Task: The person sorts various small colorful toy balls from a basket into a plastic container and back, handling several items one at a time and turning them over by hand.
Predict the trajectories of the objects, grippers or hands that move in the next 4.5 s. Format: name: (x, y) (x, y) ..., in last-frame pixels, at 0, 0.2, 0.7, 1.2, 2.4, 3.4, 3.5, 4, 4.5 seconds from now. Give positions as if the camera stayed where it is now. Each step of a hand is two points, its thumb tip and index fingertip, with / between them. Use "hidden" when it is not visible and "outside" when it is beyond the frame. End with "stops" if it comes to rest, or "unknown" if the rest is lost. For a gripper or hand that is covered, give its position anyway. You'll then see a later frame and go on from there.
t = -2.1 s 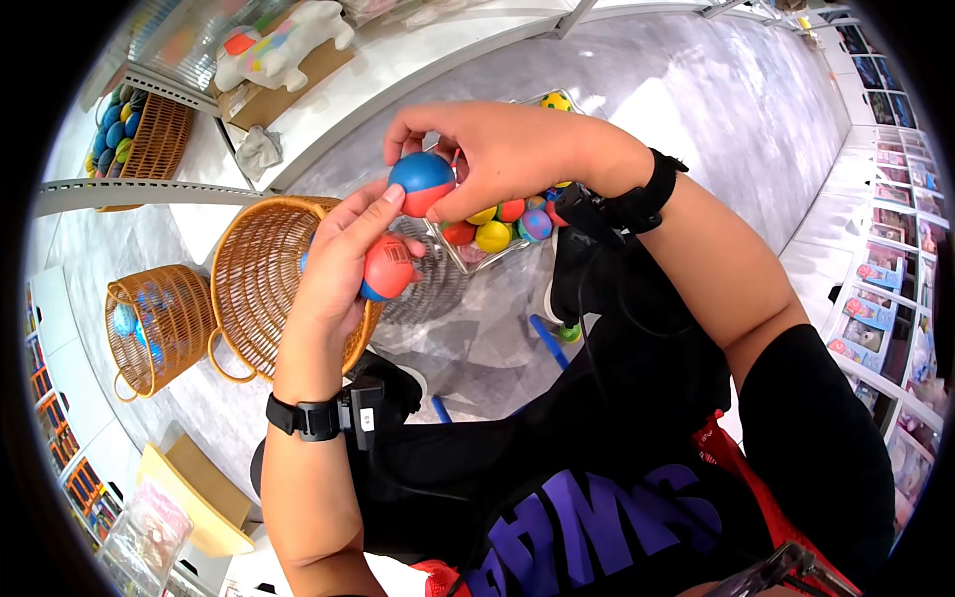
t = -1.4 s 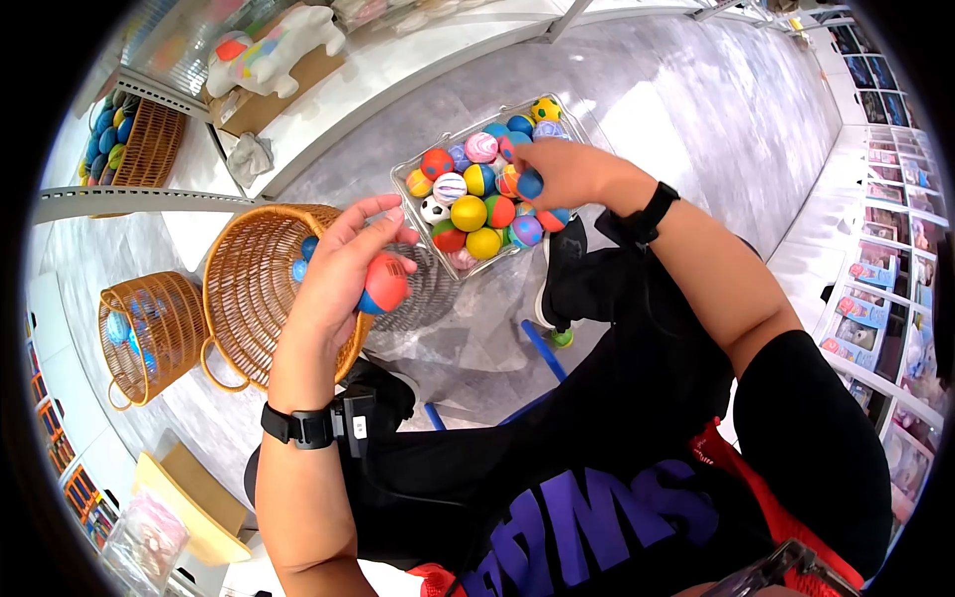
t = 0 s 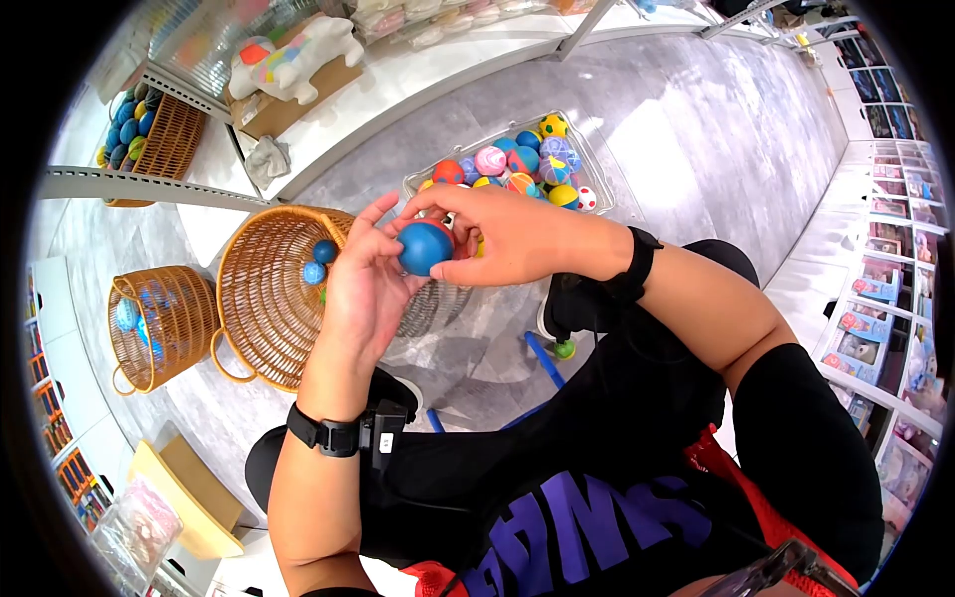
blue and red ball: (424, 246) (425, 246) (488, 137) (479, 185) (493, 192) stops
left hand: (389, 219)/(403, 191) (406, 233)/(407, 202) (355, 216)/(366, 200) (498, 547)/(549, 554) (539, 532)/(540, 490) (399, 361)/(399, 353) (408, 361)/(401, 355) (377, 318)/(372, 310) (400, 309)/(389, 304)
right hand: (445, 277)/(411, 225) (450, 272)/(415, 222) (490, 162)/(484, 112) (486, 200)/(484, 169) (505, 208)/(483, 174) (749, 133)/(711, 96) (912, 160)/(901, 148) (914, 201)/(916, 189) (606, 358)/(596, 345)

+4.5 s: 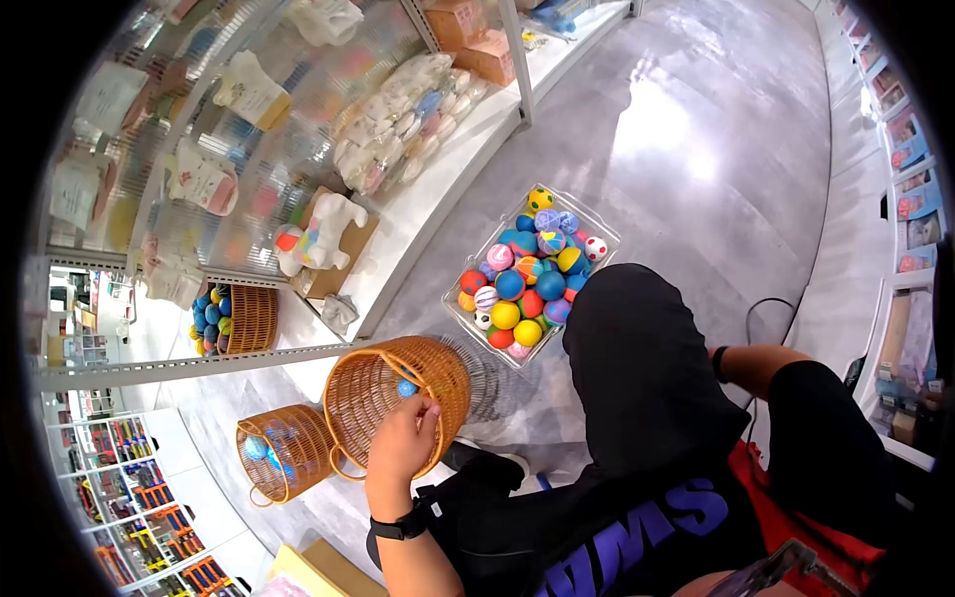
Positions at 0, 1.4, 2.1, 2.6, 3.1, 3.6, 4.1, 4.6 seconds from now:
yellow and green ball: hidden outside (306, 448) (381, 353) (509, 234) (531, 264) (540, 266) (540, 266)
left hand: (438, 406)/(432, 404) (446, 400)/(447, 383) (283, 451)/(305, 412) (363, 374)/(369, 350) (381, 383)/(378, 384) (388, 389)/(381, 390) (354, 411)/(346, 404) (336, 448)/(340, 455)
right hand: (676, 380)/(665, 371) outside (307, 476)/(268, 420) (399, 367)/(372, 329) (520, 240)/(502, 215) (546, 266)/(529, 249) (519, 260)/(497, 235) (402, 381)/(397, 349)

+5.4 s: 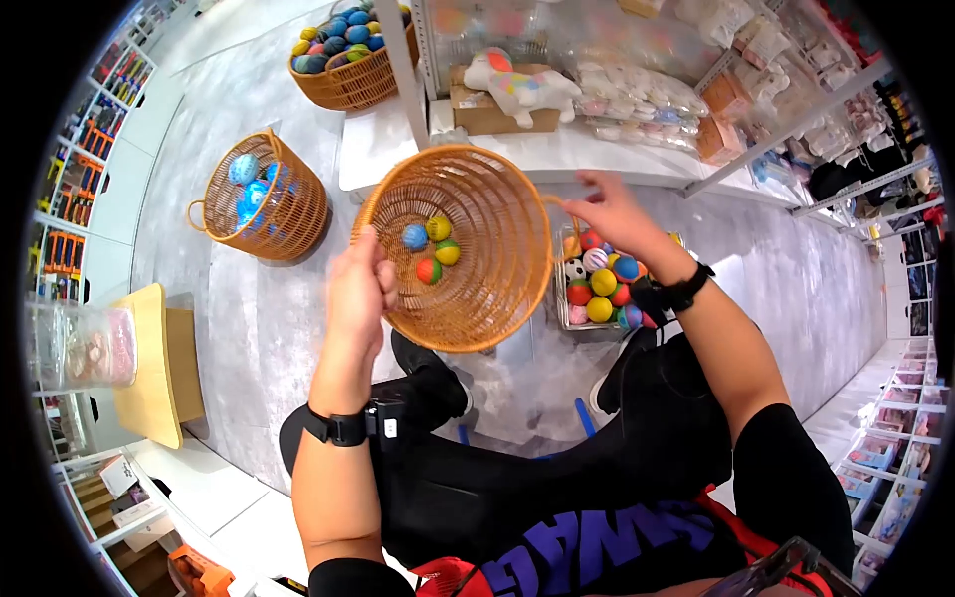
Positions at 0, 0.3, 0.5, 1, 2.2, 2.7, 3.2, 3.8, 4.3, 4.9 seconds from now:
yellow and green ball: (446, 252) (446, 252) hidden hidden hidden (466, 329) (549, 239) (675, 214) (685, 218) (710, 188)
dark blue and yellow ball: (437, 228) hidden hidden hidden hidden hidden (585, 266) (596, 284) (588, 306) (604, 266)
light blue patterned ball: (415, 237) hidden hidden hidden hidden hidden (532, 241) (561, 237) (554, 252) (579, 304)
large wicker basket with handles: (452, 249) (434, 287) (451, 302) (472, 351) (493, 353) (444, 303) (473, 247) (430, 246) stops
left hand: (368, 223)/(377, 258) (389, 241)/(409, 285) (396, 256)/(418, 294) (413, 301)/(421, 324) (458, 281)/(457, 293) (431, 241)/(431, 254) (419, 215)/(419, 231) (398, 233)/(372, 197) (660, 233)/(648, 204) (678, 275)/(662, 245)
right hand: (569, 197)/(580, 183) (491, 301)/(476, 255) (464, 338)/(451, 305) (502, 371)/(502, 352) (497, 387)/(511, 372) (455, 350)/(475, 330) (572, 221)/(520, 235) (705, 185)/(653, 198) (701, 191)/(662, 209) (705, 174)/(686, 179)

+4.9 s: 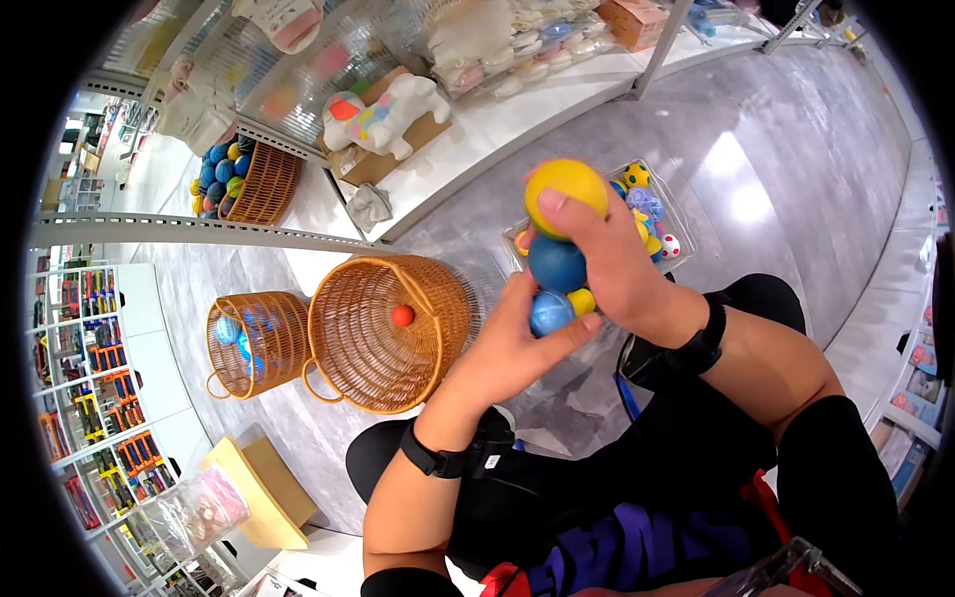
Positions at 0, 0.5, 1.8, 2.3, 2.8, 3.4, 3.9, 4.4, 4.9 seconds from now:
yellow and green ball: (566, 199) (557, 206) (595, 218) stops
dark blue and yellow ball: (558, 261) (535, 261) (500, 353) (484, 370) (495, 369) (520, 227) (556, 220) stops
light blue patterned ball: (551, 313) (557, 303) hidden hidden hidden hidden hidden hidden (457, 309)
left hand: (589, 321)/(568, 271) (557, 259)/(567, 256) (517, 371)/(484, 352) (498, 387)/(466, 369) (509, 394)/(480, 368) (464, 367)/(455, 340) (459, 364)/(457, 338) (463, 355)/(458, 329) (472, 321)/(451, 270)
right hand: (540, 190)/(534, 191) (535, 199)/(529, 191) (611, 237)/(583, 206) (603, 232)/(577, 203) (500, 390)/(497, 348) (521, 254)/(522, 216) (559, 234)/(557, 202) (563, 234)/(556, 205) (483, 321)/(463, 274)

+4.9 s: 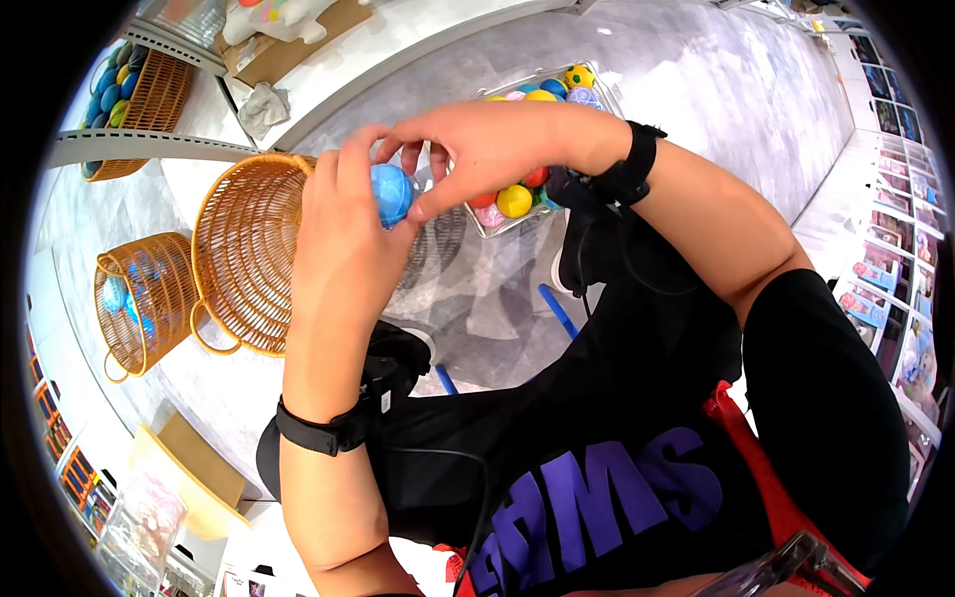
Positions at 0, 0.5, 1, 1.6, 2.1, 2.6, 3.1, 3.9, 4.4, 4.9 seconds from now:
light blue patterned ball: (388, 194) (503, 67) (582, 86) (567, 87) (557, 82) (556, 80) (552, 81) (557, 82) stops
left hand: (409, 210)/(385, 134) (444, 193)/(430, 114) (463, 199)/(456, 191) (440, 204)/(431, 203) (439, 209)/(428, 212) (362, 220)/(345, 224) (324, 276)/(312, 275) outside (132, 482)/(97, 450) (197, 322)/(209, 333)
right hand: (425, 209)/(393, 151) (518, 99)/(507, 49) (594, 99)/(593, 69) (582, 96)/(570, 68) (574, 96)/(553, 67) (572, 82)/(559, 60) (560, 84)/(549, 58) (452, 49)/outside (280, 260)/(209, 176) (290, 315)/(245, 259)

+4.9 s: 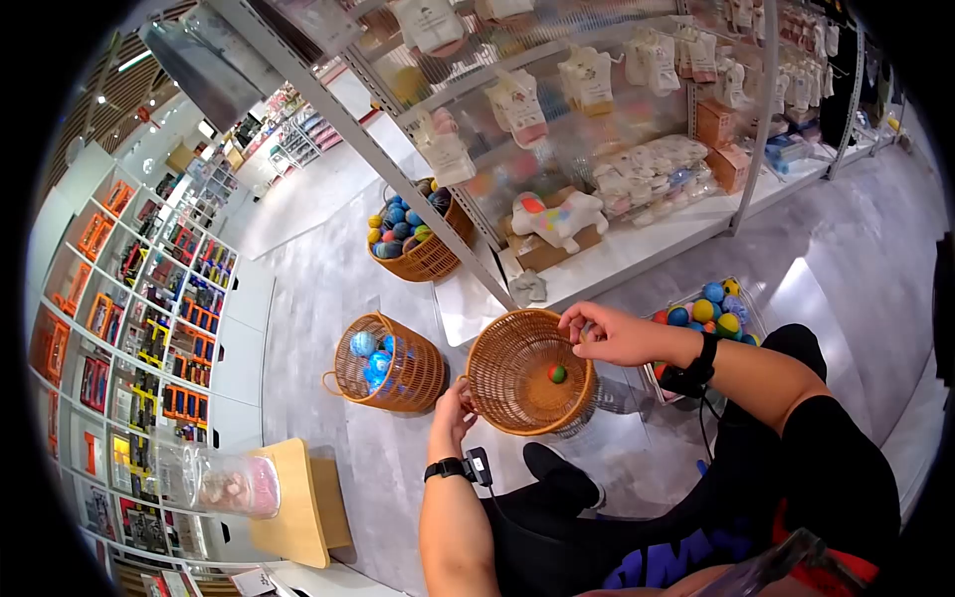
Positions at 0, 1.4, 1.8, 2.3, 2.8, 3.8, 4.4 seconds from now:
red and green ball: (557, 375) hidden hidden (561, 437) (645, 229) hidden (744, 323)
large wicker basket with handles: (530, 373) (640, 430) (626, 434) (563, 404) (544, 373) (544, 384) (539, 379)
left hand: (468, 376)/(471, 387) (640, 372)/(629, 386) (621, 376)/(612, 390) (519, 347)/(521, 364) (499, 338)/(502, 350) (512, 360)/(491, 339) (524, 371)/(514, 354)
right hand: (578, 347)/(564, 324) (627, 434)/(622, 429) (631, 449)/(632, 447) (594, 443)/(581, 429) (677, 272)/(662, 241) (757, 320)/(757, 315) (756, 325)/(753, 310)

